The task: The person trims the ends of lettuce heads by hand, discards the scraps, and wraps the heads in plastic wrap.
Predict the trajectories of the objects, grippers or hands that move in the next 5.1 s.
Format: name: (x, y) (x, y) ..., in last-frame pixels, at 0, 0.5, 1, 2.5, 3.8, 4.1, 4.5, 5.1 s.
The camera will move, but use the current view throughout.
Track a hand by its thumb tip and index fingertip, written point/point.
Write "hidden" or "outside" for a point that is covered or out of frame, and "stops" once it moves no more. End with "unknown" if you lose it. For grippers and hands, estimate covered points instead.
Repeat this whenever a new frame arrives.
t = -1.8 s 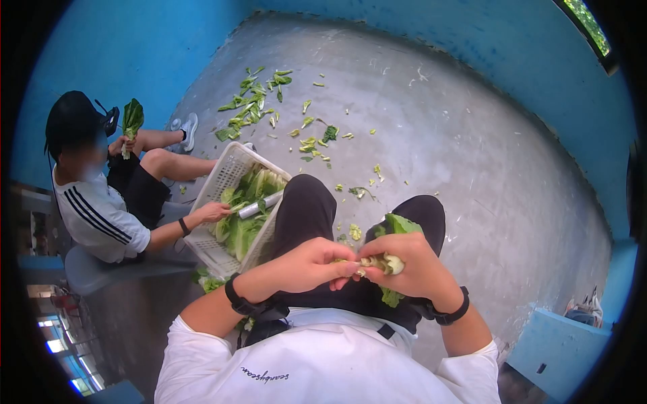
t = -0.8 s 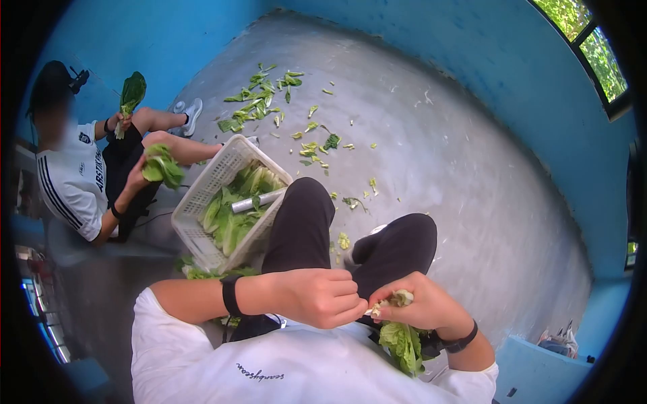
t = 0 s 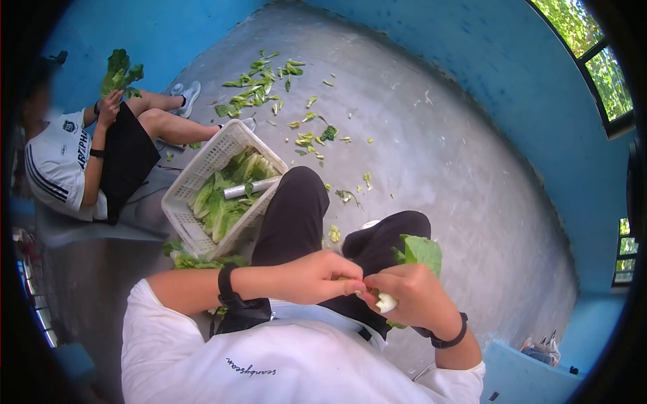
green lettuce head: (408, 275) (399, 313) (407, 258) (359, 232) (368, 266) (367, 265) (368, 257) (387, 265)
left hand: (359, 290)/(352, 297) (337, 336)/(322, 326) (334, 209)/(348, 227) (363, 229)/(363, 196) (389, 268)/(391, 246) (387, 266)/(392, 246) (382, 267)/(391, 244) (365, 274)/(379, 229)
right hand: (364, 297)/(371, 291) (401, 330)/(395, 320) (408, 223)/(410, 193) (368, 216)/(376, 209) (377, 240)/(381, 225) (376, 246)/(379, 231) (376, 247)/(373, 235) (420, 235)/(417, 233)

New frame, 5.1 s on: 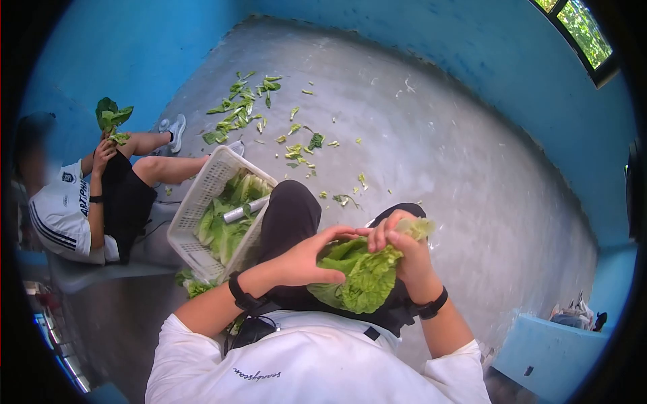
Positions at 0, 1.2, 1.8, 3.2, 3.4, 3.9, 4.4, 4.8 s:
green lettuce head: (364, 269) (381, 278) (350, 277) (342, 279) (337, 280) (336, 288) (339, 282) (334, 291)
left hand: (344, 280)/(355, 234) (346, 255)/(340, 207) (368, 280)/(371, 253) (361, 287)/(366, 255) (356, 284)/(360, 269) (361, 289)/(369, 264) stops
right hand: (390, 235)/(387, 234) (400, 232)/(399, 223) (345, 250)/(358, 226) (343, 277)/(339, 246) (368, 260)/(359, 229) (350, 262)/(336, 255) (398, 255)/(362, 215) (351, 278)/(338, 243)

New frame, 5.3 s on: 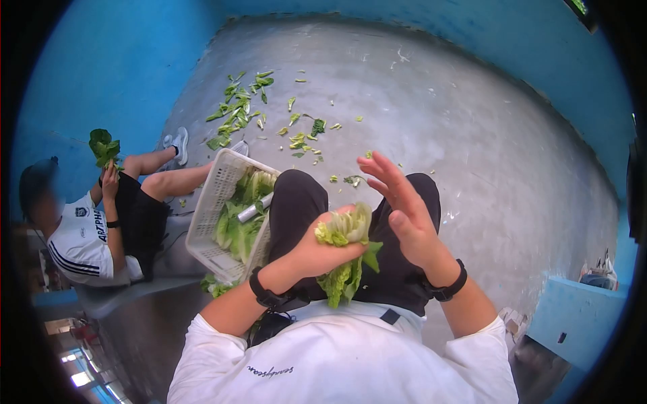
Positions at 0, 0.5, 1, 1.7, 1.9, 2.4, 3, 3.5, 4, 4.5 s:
green lettuce head: (344, 252) (330, 231) (334, 231) (356, 220) (355, 218) (332, 222) (343, 247) (344, 243) (346, 248) (351, 251)
left hand: (364, 246)/(367, 223) (348, 216)/(342, 204) (355, 220)/(350, 204) (361, 233)/(335, 178) (348, 223)/(328, 176) (344, 205)/(326, 178) (347, 212)/(339, 186) (355, 217)/(348, 199) (357, 226)/(353, 209) (342, 225)/(357, 186)
right hand: (379, 223)/(370, 156) (329, 265)/(337, 203) (334, 250)/(337, 226) (355, 233)/(352, 206) (354, 234)/(350, 210) (336, 246)/(341, 220) (346, 241)/(340, 195) (333, 249)/(329, 215) (333, 250)/(327, 230) (344, 244)/(334, 224)

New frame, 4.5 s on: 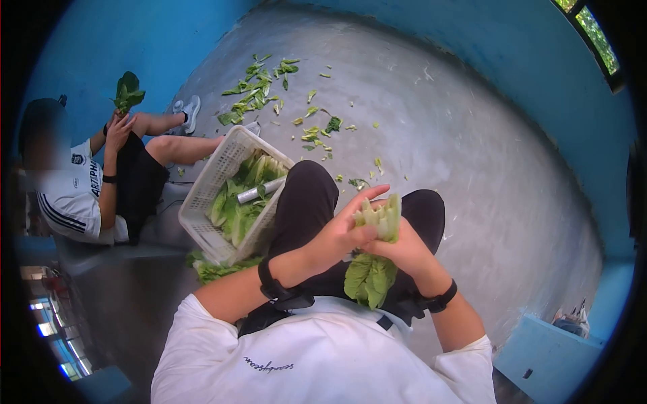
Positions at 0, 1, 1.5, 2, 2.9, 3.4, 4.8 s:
green lettuce head: (374, 252) (392, 247) (386, 252) (388, 251) (392, 297) (405, 287) (448, 297)
left hand: (379, 226)/(390, 191) (366, 196)/(372, 199) (377, 219)/(378, 214) (371, 217)/(374, 188) (383, 319)/(417, 272) (291, 203)/(320, 193) (222, 181)/(232, 177)
right hand: (365, 245)/(357, 224) (384, 238)/(375, 209) (381, 238)/(377, 218) (383, 240)/(381, 229) (379, 322)/(363, 299) (400, 316)/(395, 293) (471, 304)/(482, 284)

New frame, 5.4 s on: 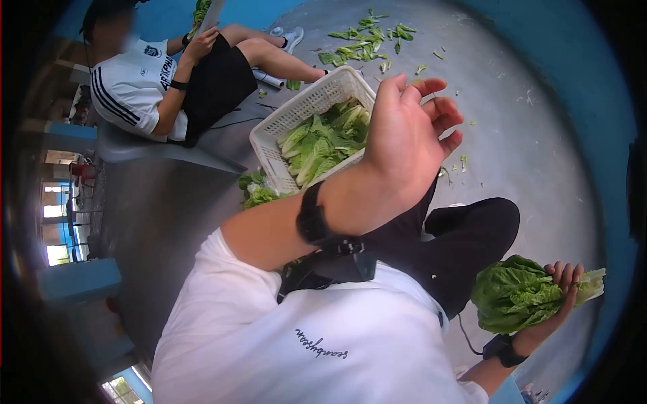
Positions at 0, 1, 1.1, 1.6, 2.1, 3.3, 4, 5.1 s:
green lettuce head: (528, 293) (522, 284) (525, 279) (531, 291) (526, 330) stops
left hand: (403, 78)/(440, 87) (345, 83)/(371, 84) (350, 86)/(376, 87) (392, 110)/(397, 87) (395, 191)/(412, 182) (407, 299)/(419, 296) (441, 239)/(465, 243) (387, 256)/(376, 250)
right hand: (574, 284)/(573, 279) (574, 281)/(571, 282) (576, 281)/(571, 283) (574, 298)/(572, 298) (562, 345)/(562, 341) (565, 338)/(564, 334) stops

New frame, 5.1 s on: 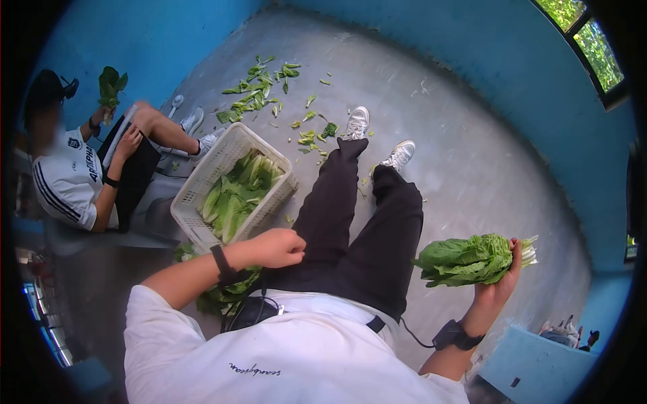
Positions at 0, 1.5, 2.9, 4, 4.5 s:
green lettuce head: (473, 260) (473, 260) (369, 188) (387, 201) (386, 213)
roll of plastic wrap: (119, 136) (119, 136) (119, 136) (119, 136) (227, 169)
left hand: (302, 257)/(291, 256) (312, 260)/(332, 233) (294, 152)/(310, 142) (244, 152)/(246, 146) (228, 189)/(225, 182)
right hand: (518, 242)/(516, 240) (523, 235)/(518, 230) (401, 154)/(397, 156) (431, 170)/(425, 172) (427, 169)/(424, 170)

